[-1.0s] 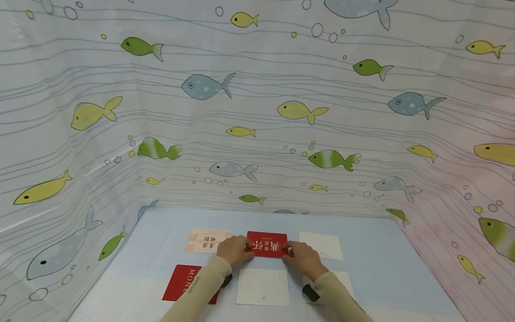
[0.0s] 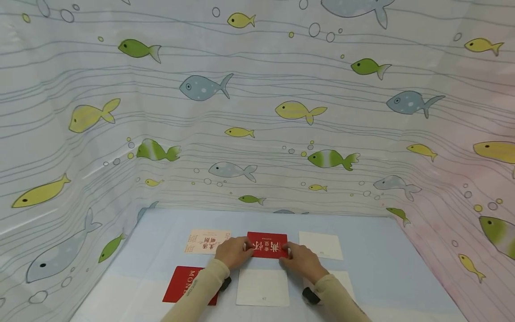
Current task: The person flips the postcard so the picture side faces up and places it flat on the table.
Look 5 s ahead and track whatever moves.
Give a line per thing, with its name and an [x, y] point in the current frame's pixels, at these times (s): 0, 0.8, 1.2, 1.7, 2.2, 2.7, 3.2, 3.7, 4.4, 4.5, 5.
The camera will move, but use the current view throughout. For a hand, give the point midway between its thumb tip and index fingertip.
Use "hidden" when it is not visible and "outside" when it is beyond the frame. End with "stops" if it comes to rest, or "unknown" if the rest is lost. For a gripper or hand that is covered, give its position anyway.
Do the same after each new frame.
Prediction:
white postcard with blue circles: [263, 287] [263, 287] [263, 287] [263, 287] [263, 287] [263, 286] [263, 284] [263, 284] [263, 280] [264, 280] [263, 276]
left hand: [247, 252] [244, 265] [243, 279] [242, 283] [242, 283] [238, 275] [239, 276] [240, 274] [240, 268] stops
right hand: [276, 256] [277, 266] [277, 278] [275, 283] [278, 285] [278, 279] [279, 272] [279, 275] [278, 272] stops

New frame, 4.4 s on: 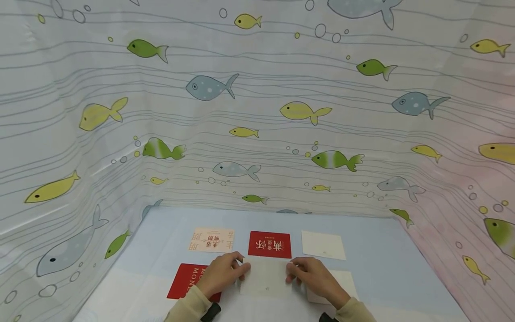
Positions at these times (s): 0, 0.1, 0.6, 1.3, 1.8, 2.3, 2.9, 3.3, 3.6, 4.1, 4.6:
white postcard with blue circles: [266, 279] [267, 278] [267, 274] [266, 268] [268, 264] [267, 269] [266, 283] [265, 294] stops
left hand: [243, 267] [245, 265] [246, 266] [244, 263] [245, 266] [246, 279] [244, 296] [242, 307] stops
right hand: [281, 271] [282, 270] [284, 270] [282, 266] [281, 268] [281, 277] [280, 299] [279, 314] stops

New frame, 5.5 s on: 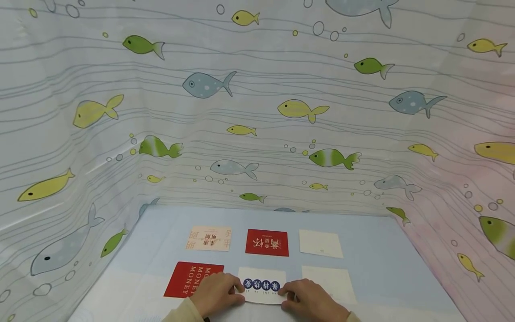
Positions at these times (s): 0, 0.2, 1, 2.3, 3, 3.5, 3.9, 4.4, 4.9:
left hand: [240, 299] [240, 299] [240, 296] [272, 249] [294, 239] stops
right hand: [275, 306] [275, 306] [275, 305] [319, 256] [330, 249] [332, 246] stops

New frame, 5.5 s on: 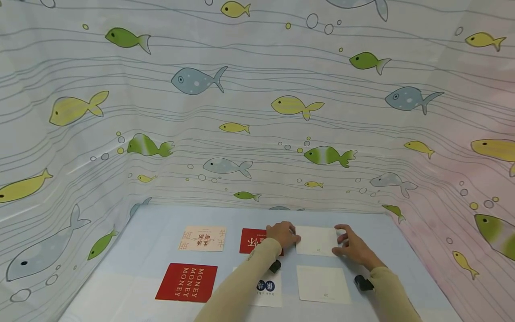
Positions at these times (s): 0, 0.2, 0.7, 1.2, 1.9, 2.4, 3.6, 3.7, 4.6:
left hand: [293, 237] [293, 236] [294, 235] [294, 235] [296, 230] [296, 227] [300, 229] [300, 230] [303, 249]
right hand: [330, 241] [331, 239] [332, 237] [333, 237] [333, 233] [333, 232] [337, 230] [337, 230] [337, 247]

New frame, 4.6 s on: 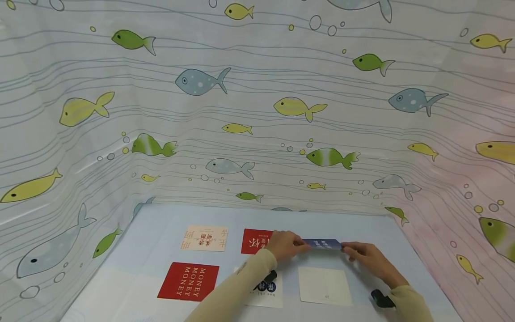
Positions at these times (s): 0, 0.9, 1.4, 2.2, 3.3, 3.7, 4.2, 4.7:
dark blue postcard with white back: [323, 244] [320, 255] [319, 254] [317, 248] stops
left hand: [305, 250] [301, 264] [301, 263] [300, 256] [298, 254] [298, 253] [298, 251] [302, 259]
right hand: [339, 248] [337, 265] [336, 265] [334, 259] [334, 257] [334, 257] [337, 256] [338, 261]

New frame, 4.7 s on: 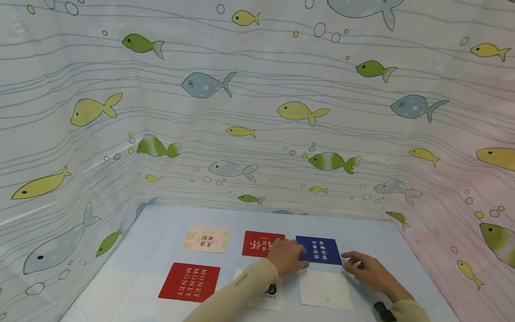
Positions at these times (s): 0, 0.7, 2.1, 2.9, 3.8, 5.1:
left hand: [303, 261] [302, 281] [302, 276] [303, 272] [308, 275] [309, 309]
right hand: [339, 264] [336, 284] [340, 280] [343, 276] [348, 277] [345, 312]

